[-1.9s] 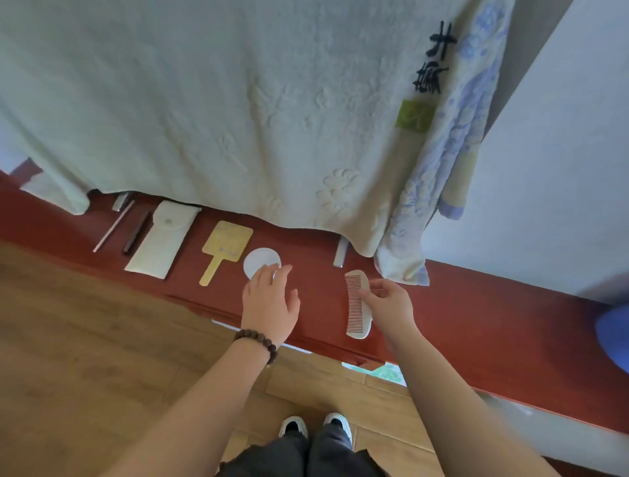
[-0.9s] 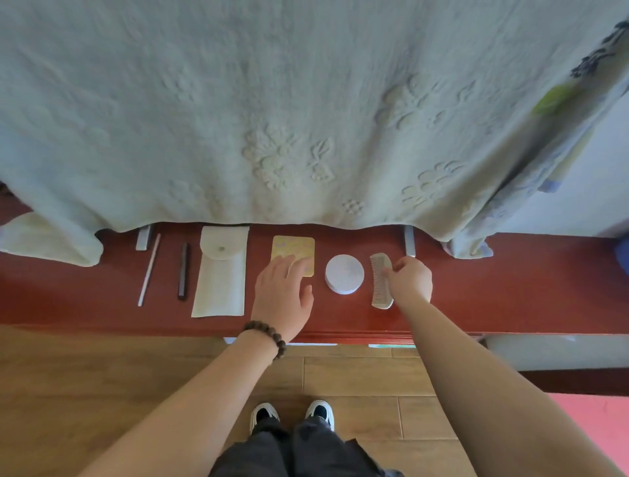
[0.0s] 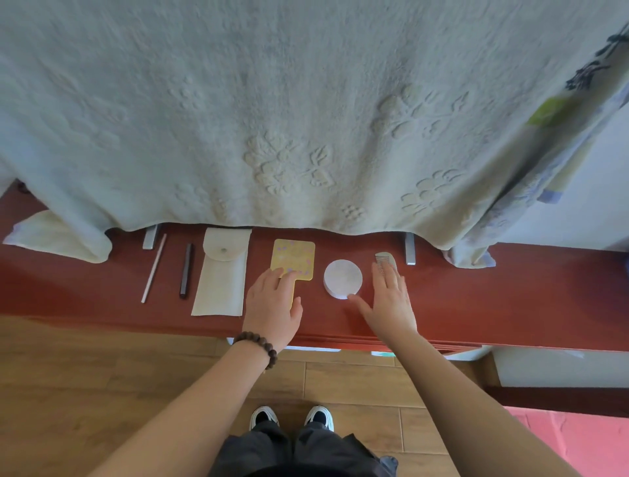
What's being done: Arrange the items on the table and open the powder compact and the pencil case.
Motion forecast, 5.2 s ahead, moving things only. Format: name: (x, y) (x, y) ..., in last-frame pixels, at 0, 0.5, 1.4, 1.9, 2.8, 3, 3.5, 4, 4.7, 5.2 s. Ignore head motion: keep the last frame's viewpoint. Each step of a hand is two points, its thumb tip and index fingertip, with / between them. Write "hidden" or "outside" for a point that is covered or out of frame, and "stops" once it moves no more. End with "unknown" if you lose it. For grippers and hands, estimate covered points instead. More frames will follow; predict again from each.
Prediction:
round white powder compact: (342, 279) (337, 270) (340, 266) (351, 274) (347, 267) stops
cream snap-flap pencil case: (222, 272) (222, 272) (222, 272) (222, 272) (222, 272) (222, 272) (220, 271) (169, 260) (116, 267) (81, 264)
left hand: (295, 298)/(294, 275) (304, 288)/(295, 254) (344, 294)/(337, 245) (344, 298)/(336, 266) (282, 284)/(270, 258) (230, 287)/(221, 264) (139, 284)/(145, 257) (148, 260)/(138, 222) (116, 258)/(134, 220) (92, 267)/(107, 220)
right hand: (350, 291)/(377, 259) (327, 278)/(348, 252) (352, 238)/(349, 248) (339, 229)/(367, 253) (347, 226)/(365, 232) (289, 261)/(298, 253) (202, 286)/(251, 266) (163, 277)/(184, 264) (140, 239)/(139, 219) (106, 161)/(105, 174)

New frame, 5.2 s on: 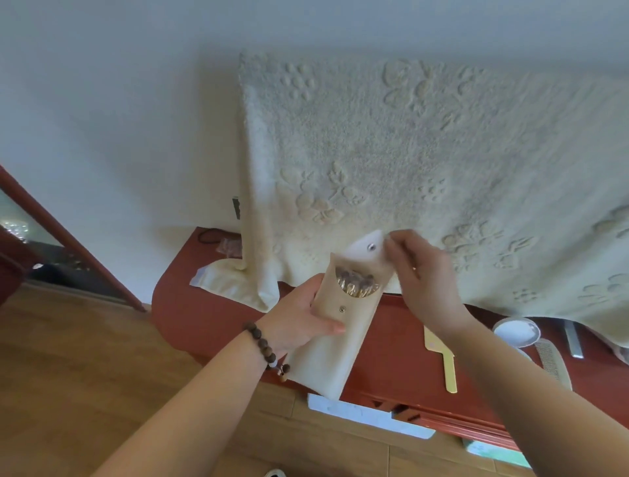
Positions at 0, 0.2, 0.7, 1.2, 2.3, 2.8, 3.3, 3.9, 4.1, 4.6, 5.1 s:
cream snap-flap pencil case: (340, 325) (337, 321) (311, 319) (302, 329) (292, 352) (314, 336) (314, 343) (306, 358) (307, 359) (306, 364) (322, 355)
makeup brush in clear sleeve: hidden hidden hidden (327, 264) (373, 334) (384, 335) stops
makeup brush in clear sleeve: hidden hidden hidden hidden hidden (337, 297) (357, 278) (387, 337) (373, 334) (358, 332) (363, 329)
left hand: (350, 329)/(349, 286) (346, 327)/(346, 281) (321, 317)/(316, 277) (311, 324)/(308, 289) (294, 354)/(291, 324) (316, 342)/(314, 307) (316, 347)/(315, 313) (305, 362)/(303, 331) (306, 364)/(302, 333) (308, 368)/(303, 337) (329, 363)/(327, 323)
right hand: (388, 242)/(383, 252) (380, 238)/(373, 248) (324, 271)/(330, 261) (335, 239)/(343, 241) (360, 312)/(365, 308) (332, 295)/(339, 290) (343, 293)/(345, 289) (381, 337)/(386, 330) (367, 337)/(374, 332) (355, 337)/(361, 335) (368, 269)/(358, 279)

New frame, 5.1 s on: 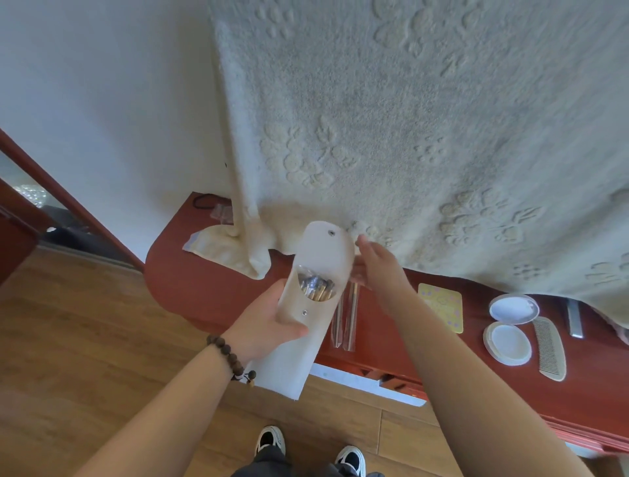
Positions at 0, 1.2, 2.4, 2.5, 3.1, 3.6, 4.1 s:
cream snap-flap pencil case: (301, 323) (356, 299) (393, 304) (392, 303) (366, 295) stops
dark cosmetic pencil: (333, 299) (333, 299) (333, 299) (333, 299) (333, 299) (295, 275) (306, 274)
left hand: (308, 331)/(310, 291) (367, 273)/(366, 248) (324, 306)/(323, 279) (318, 305)/(318, 279) (277, 300)/(277, 276) (284, 275)/(283, 266) (318, 275)/(318, 274)
right hand: (358, 238)/(349, 248) (383, 265)/(370, 258) (382, 326)/(389, 300) (369, 331)/(377, 303) (298, 293)/(317, 291) (295, 279)/(303, 281) (327, 255)/(331, 244)

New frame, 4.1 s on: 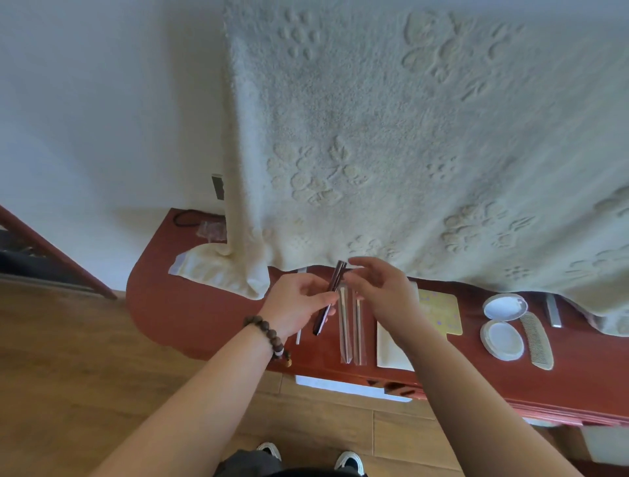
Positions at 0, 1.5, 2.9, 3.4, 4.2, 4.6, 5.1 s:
makeup brush in clear sleeve: (345, 325) (345, 325) (345, 325) (345, 325) (345, 325) (345, 325) (348, 289)
makeup brush in clear sleeve: (359, 327) (359, 327) (359, 327) (359, 327) (359, 327) (359, 327) (358, 291)
dark cosmetic pencil: (329, 297) (332, 312) (325, 327) stops
thin white cosmetic pencil: (299, 332) (299, 332) (326, 314) (328, 322) (303, 309) (306, 300) (308, 299)
left hand: (335, 295)/(336, 294) (337, 321)/(324, 312) (322, 321)/(326, 322) (330, 326)/(333, 327) (306, 314)/(303, 308) (307, 312)/(302, 308) (306, 324)/(310, 315)
right hand: (345, 274)/(346, 263) (344, 309)/(345, 306) (342, 283)/(335, 281) (343, 287)/(336, 280) (320, 302)/(320, 296) (314, 305)/(316, 300) (351, 308)/(352, 296)

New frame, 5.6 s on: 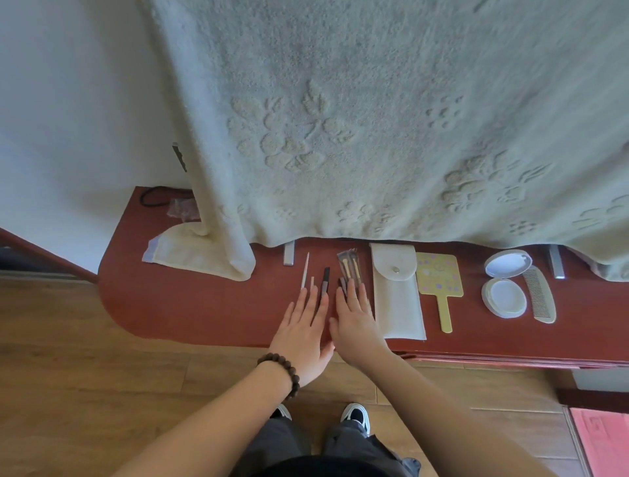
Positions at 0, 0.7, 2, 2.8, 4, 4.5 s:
makeup brush in clear sleeve: (346, 269) (346, 275) (347, 272) (343, 279) (343, 287) (343, 287)
makeup brush in clear sleeve: (355, 269) (357, 273) (356, 269) (356, 276) (357, 290) (357, 290)
thin white cosmetic pencil: (305, 275) (313, 278) (322, 273) (318, 276) (314, 289) (314, 289)
small white pencil cap: (312, 283) (316, 287) (325, 282) (323, 284) (318, 289) (318, 289)
left hand: (336, 334)/(325, 288) (331, 336)/(314, 292) (346, 330)/(330, 287) (344, 331)/(331, 291) (373, 337)/(360, 295) (403, 346)/(401, 301)
right hand: (332, 310)/(341, 282) (342, 319)/(343, 285) (345, 314)/(341, 279) (341, 312)/(347, 282) (379, 318)/(377, 287) (432, 319)/(441, 290)

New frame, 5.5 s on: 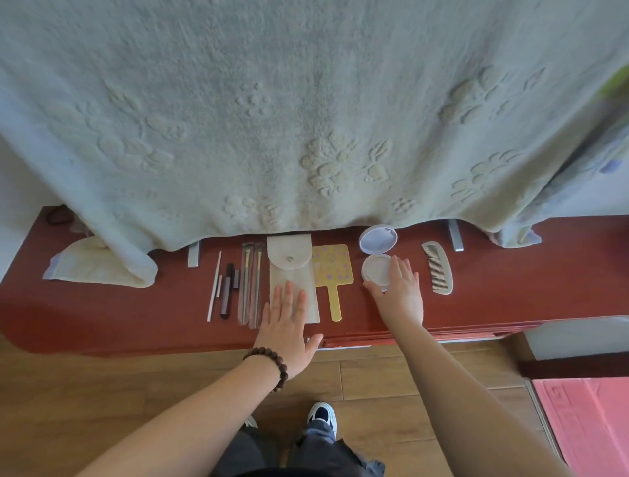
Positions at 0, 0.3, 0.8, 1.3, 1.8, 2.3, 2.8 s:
white comb: (438, 268) (438, 263) (412, 263) (416, 264) (418, 259) (419, 271) (419, 271)
left hand: (320, 327)/(300, 285) (325, 328)/(301, 285) (364, 332)/(346, 288) (365, 332)/(348, 288) (365, 330)/(352, 285) (332, 332)/(316, 289) (326, 327)/(304, 287)
right hand: (366, 279)/(397, 254) (423, 282)/(447, 267) (397, 291)/(418, 269) (397, 293)/(420, 272) (385, 290)/(417, 263) (370, 280)/(398, 256) (360, 300)/(386, 268)

